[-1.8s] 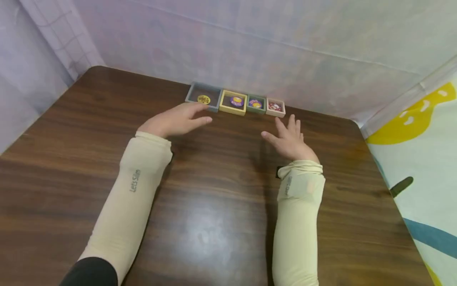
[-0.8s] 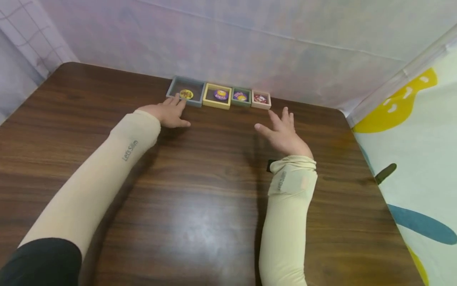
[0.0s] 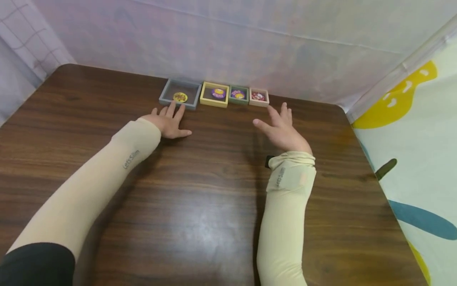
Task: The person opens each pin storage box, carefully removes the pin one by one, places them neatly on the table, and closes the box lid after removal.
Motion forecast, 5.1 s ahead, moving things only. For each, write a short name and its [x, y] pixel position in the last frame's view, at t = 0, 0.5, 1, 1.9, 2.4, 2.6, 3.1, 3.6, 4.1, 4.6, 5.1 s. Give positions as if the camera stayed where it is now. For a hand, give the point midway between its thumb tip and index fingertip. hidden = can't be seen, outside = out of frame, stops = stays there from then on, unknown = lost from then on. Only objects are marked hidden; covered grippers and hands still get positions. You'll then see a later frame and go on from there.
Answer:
gray hinged display box: [180, 94] [168, 115] [164, 124] [171, 125] [183, 134] [183, 136] [187, 140] [188, 143] [191, 141] [194, 139] [196, 137]
round yellow pin: [180, 98] [168, 121] [163, 130] [168, 131] hidden hidden hidden hidden [187, 142] stops
left hand: [187, 117] [173, 146] [165, 151] [168, 124] [180, 131] [181, 133] [193, 138] [195, 139] [201, 134] [199, 129] [199, 129]
right hand: [260, 113] [255, 112] [251, 111] [240, 113] [240, 114] unknown

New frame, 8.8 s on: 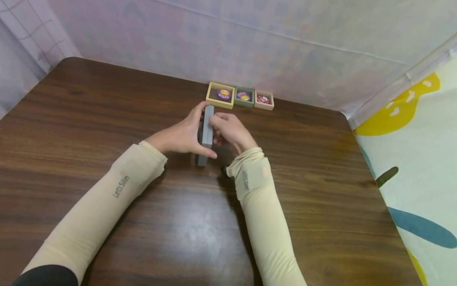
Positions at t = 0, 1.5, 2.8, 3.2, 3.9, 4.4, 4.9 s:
gray hinged display box: [206, 133] [206, 135] [211, 136] [211, 137] [213, 138] [216, 140] [217, 142]
right hand: [208, 125] [206, 104] [216, 107] [217, 108] [225, 111] [237, 120] [245, 138]

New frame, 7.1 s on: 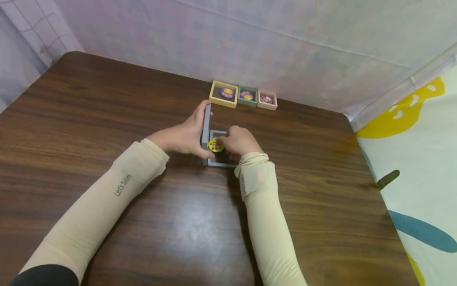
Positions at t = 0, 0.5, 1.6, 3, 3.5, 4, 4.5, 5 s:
gray hinged display box: [214, 140] [221, 143] stops
round yellow pin: [216, 145] [244, 136] [281, 136] [280, 139] stops
right hand: [221, 144] [245, 137] [283, 135] [279, 138] [249, 139] [243, 142] stops

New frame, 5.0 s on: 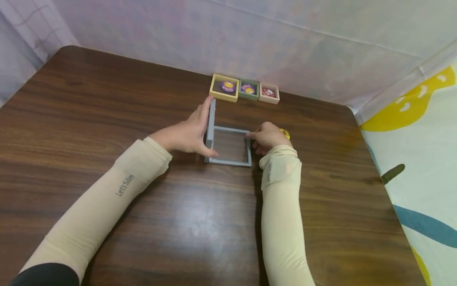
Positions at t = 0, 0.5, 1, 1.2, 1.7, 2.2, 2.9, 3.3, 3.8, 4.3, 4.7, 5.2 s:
gray hinged display box: [223, 140] [224, 140] [220, 134] [219, 132] [212, 131] [218, 125] [218, 125] [219, 123] [219, 124] [217, 122] [193, 115] [171, 106]
left hand: [214, 124] [218, 125] [210, 122] [206, 128] [194, 115] [202, 119] [211, 145] [211, 147] [212, 144] [217, 149] [194, 145] [178, 139]
right hand: [246, 138] [246, 142] [245, 139] [244, 139] [238, 150] [235, 153] [231, 142] stops

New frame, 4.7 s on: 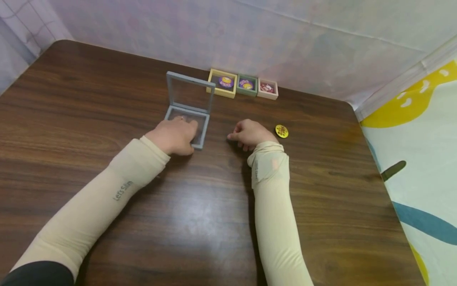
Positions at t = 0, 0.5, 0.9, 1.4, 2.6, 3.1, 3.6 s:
gray hinged display box: [189, 110] [166, 101] [161, 98] [159, 96] [156, 99] stops
left hand: [190, 141] [174, 135] [156, 130] [180, 127] [202, 164] [199, 165] [199, 167]
right hand: [229, 138] [230, 138] [230, 138] [230, 138] [231, 134] [233, 115] [230, 103]

